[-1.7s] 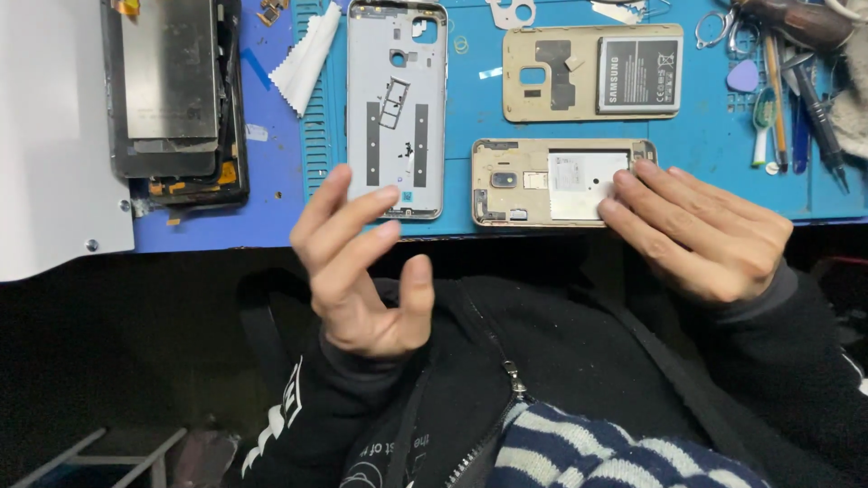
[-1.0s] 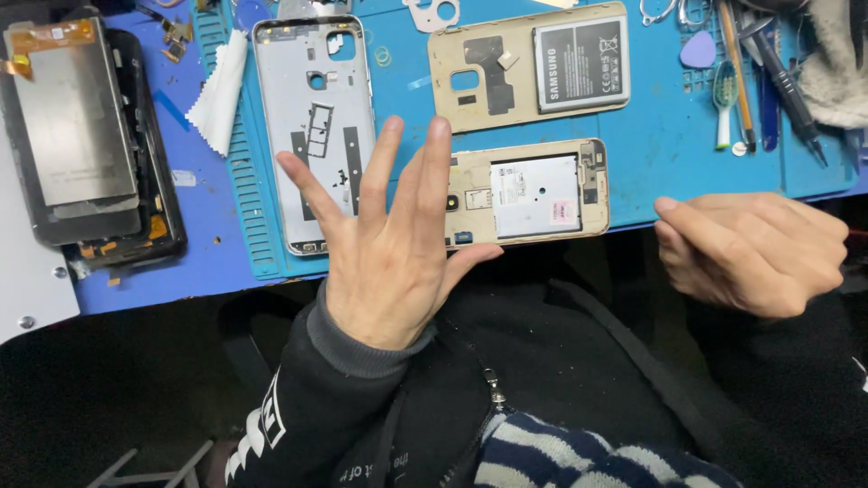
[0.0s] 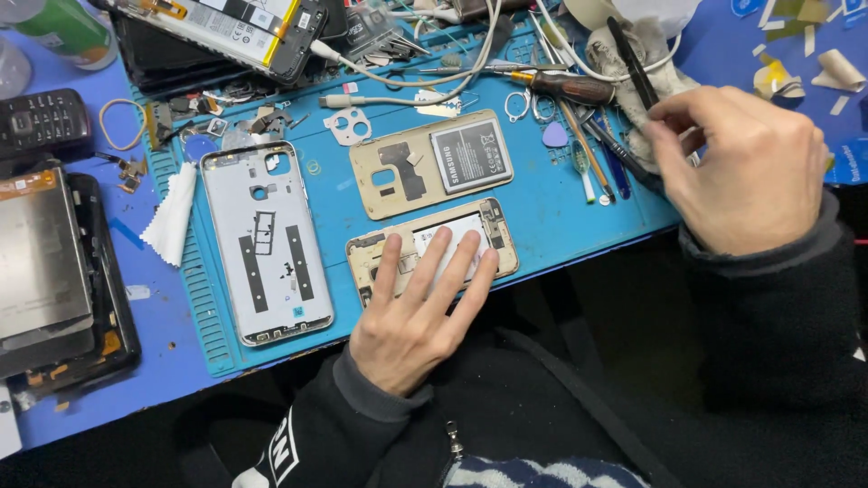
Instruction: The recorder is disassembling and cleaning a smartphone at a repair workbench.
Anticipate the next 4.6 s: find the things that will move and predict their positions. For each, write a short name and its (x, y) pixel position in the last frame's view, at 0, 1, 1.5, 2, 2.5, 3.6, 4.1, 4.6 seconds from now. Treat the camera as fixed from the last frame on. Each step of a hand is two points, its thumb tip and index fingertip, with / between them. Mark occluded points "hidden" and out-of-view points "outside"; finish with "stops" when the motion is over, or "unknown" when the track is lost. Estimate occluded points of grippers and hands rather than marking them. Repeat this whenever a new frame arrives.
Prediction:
black tweezers: (632, 64) (632, 64) (632, 64) (626, 71) (682, 36) hidden hidden (629, 87)
dark gray precision screwdriver: (621, 155) (613, 134) (613, 136) (602, 148) stops
right hand: (644, 127)/(660, 120) (625, 136)/(636, 121) (617, 159)/(629, 140) (640, 101)/(656, 77) (681, 66)/(690, 48) (496, 70)/(500, 49) (551, 77)/(557, 64) unknown

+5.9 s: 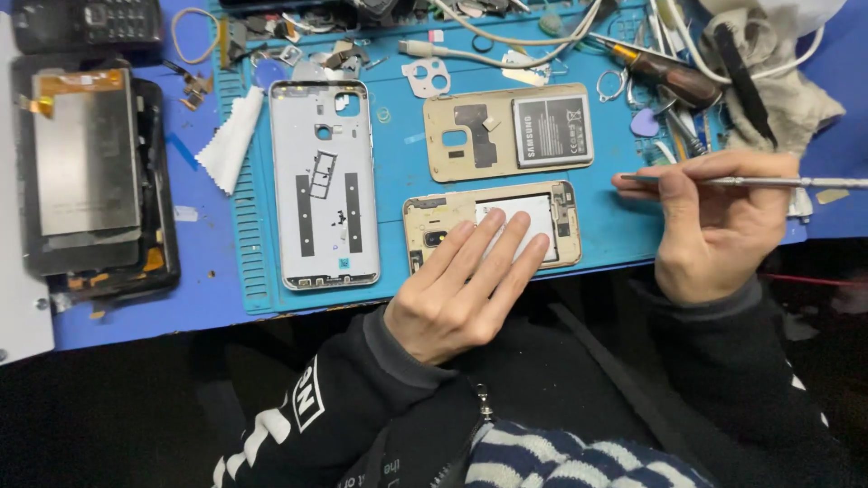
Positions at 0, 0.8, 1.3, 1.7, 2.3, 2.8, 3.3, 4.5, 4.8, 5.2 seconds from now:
metal pry spatula: (753, 182) (669, 233) (655, 249) (668, 204) (656, 241) (650, 251) (650, 246) (682, 243) (670, 230) (672, 205)
left hand: (508, 265)/(537, 228) (540, 253)/(544, 230) (543, 259)/(534, 251) (542, 255)/(538, 238) stops
right hand: (660, 166)/(698, 158) (577, 202)/(608, 197) (600, 217)/(576, 191) (599, 191)/(620, 187) (581, 211)/(584, 199) (573, 212)/(591, 205) (576, 213)/(585, 200) (593, 216)/(601, 209) (592, 209)/(596, 201) (602, 209)/(590, 197)

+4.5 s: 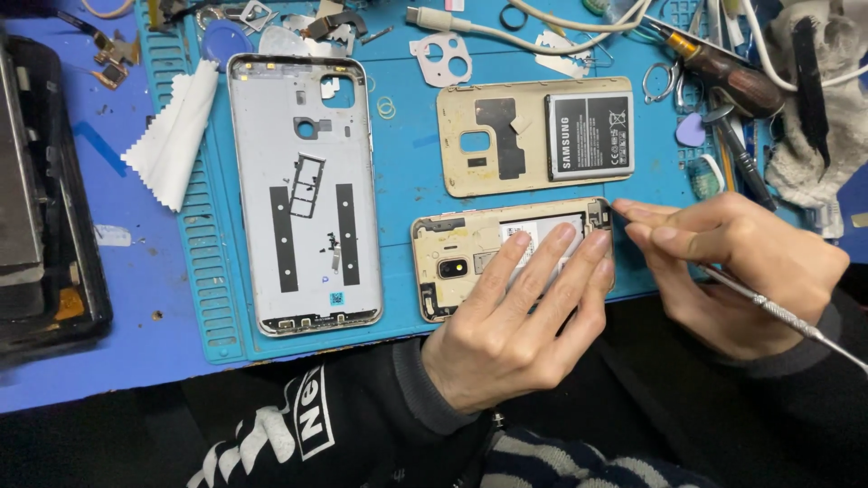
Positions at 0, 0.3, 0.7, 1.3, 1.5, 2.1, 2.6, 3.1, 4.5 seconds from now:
metal pry spatula: (753, 296) (749, 287) (746, 248) (740, 224) (737, 178) (785, 158) (778, 166) (761, 173) (761, 173)
left hand: (586, 290)/(589, 271) (588, 291)/(586, 276) (587, 292)/(584, 274) (586, 298)/(590, 269) (586, 300)/(592, 269) (590, 295)/(596, 267) stops
right hand: (638, 240)/(655, 239) (644, 239)/(657, 236) (650, 233)/(642, 221) (630, 227)/(641, 212) (632, 206)/(646, 194) (707, 168)/(732, 135) (683, 166)/(732, 153) (660, 179)/(709, 173) (651, 185)/(697, 175)

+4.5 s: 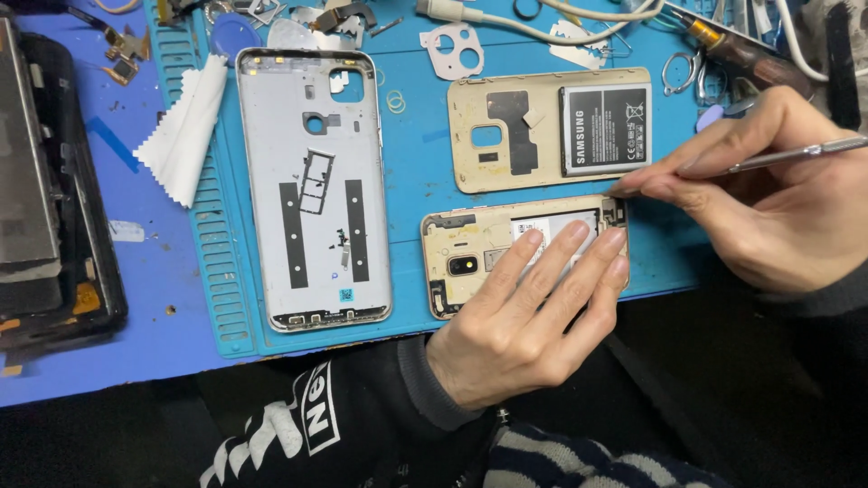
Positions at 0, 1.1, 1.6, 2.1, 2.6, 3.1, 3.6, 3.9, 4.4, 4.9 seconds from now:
metal pry spatula: (780, 157) (739, 153) (672, 151) (653, 153) (621, 151) (585, 150) (577, 146) (563, 156) (731, 166) (720, 159)
left hand: (596, 290)/(606, 259) (588, 305)/(613, 257) (585, 313)/(604, 259) (582, 315)/(602, 259) (580, 316)/(593, 265) (579, 318)/(582, 275) (577, 318)/(578, 277) (580, 321)/(584, 280) (605, 336)/(609, 268) (620, 317)/(627, 203)
right hand: (661, 172)/(710, 161) (624, 174)/(672, 164) (576, 180)/(612, 165) (560, 180)/(595, 166) (536, 182)/(573, 167) (511, 187)/(547, 170) (497, 186)/(538, 172) (484, 194)/(510, 180) (673, 170)/(686, 169) (780, 190)/(765, 170)

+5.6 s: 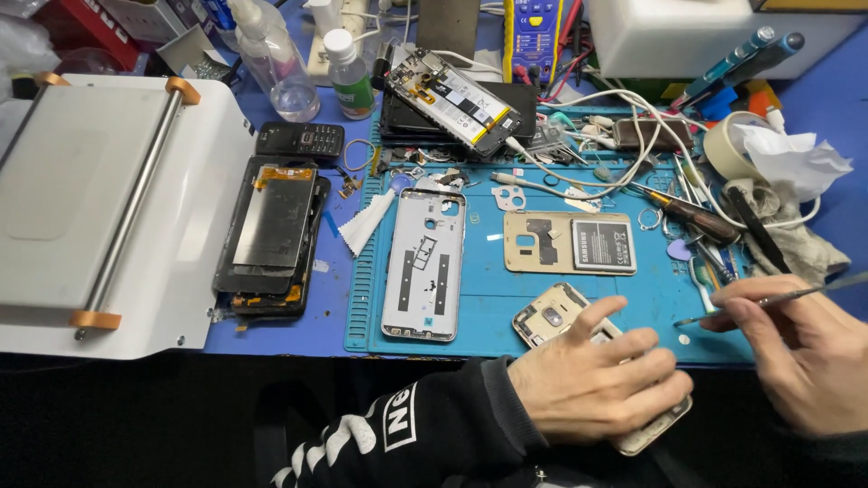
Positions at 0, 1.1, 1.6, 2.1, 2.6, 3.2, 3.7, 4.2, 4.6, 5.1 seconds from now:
gold smartphone body: (601, 367) (571, 357) (565, 346) (563, 350) (569, 348) (570, 359) stops
metal pry spatula: (780, 298) (703, 342) (680, 349) (683, 366) (689, 350) (686, 345) (688, 343) (684, 336) (689, 332) (691, 328)
left hand: (653, 385)/(670, 370) (589, 390)/(608, 369) (583, 378)/(596, 364) (586, 383)/(599, 368) (592, 377)/(603, 362) (591, 389)/(606, 371) (588, 386)/(604, 370) (586, 382)/(602, 365) (588, 383)/(602, 368) (585, 387)/(601, 373)
right hand: (737, 302)/(727, 298) (615, 299)/(645, 304) (606, 299)/(630, 302) (601, 309)/(620, 307) (608, 298)/(623, 298) (609, 305)/(618, 300) (612, 305)/(618, 300) (611, 301)/(617, 297) (607, 298)/(618, 299) (607, 303)/(623, 302)

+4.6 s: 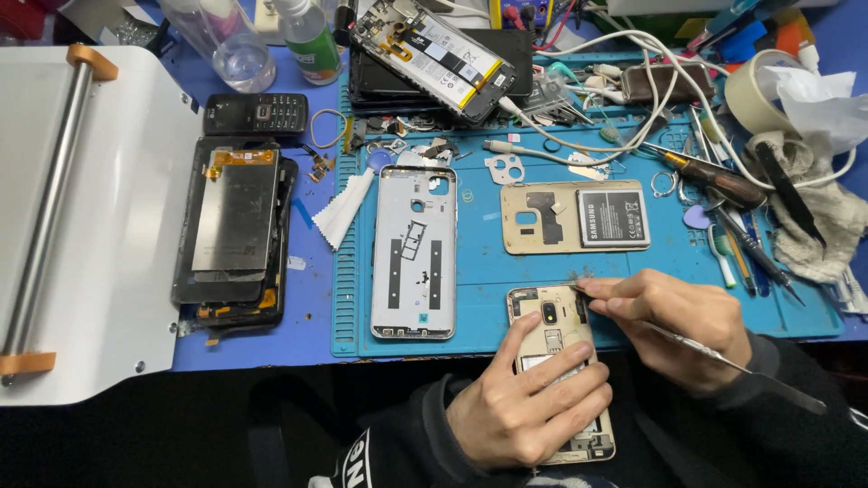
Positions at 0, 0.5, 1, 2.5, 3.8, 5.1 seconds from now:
gold smartphone body: (560, 374) (561, 380) (562, 381) (558, 381) (566, 403) (552, 380)
metal pry spatula: (698, 347) (700, 341) (703, 350) (707, 370) (702, 366) (721, 367)
left hand: (588, 408)/(603, 391) (585, 413)/(601, 397) (591, 416)/(606, 398) (585, 420)/(601, 403) (587, 437)/(606, 423) (576, 418)/(597, 395)
right hand: (604, 310)/(617, 311) (605, 314)/(623, 313) (605, 315)/(623, 317) (612, 320)/(629, 320) (608, 333)/(622, 328) (610, 324)/(640, 320)

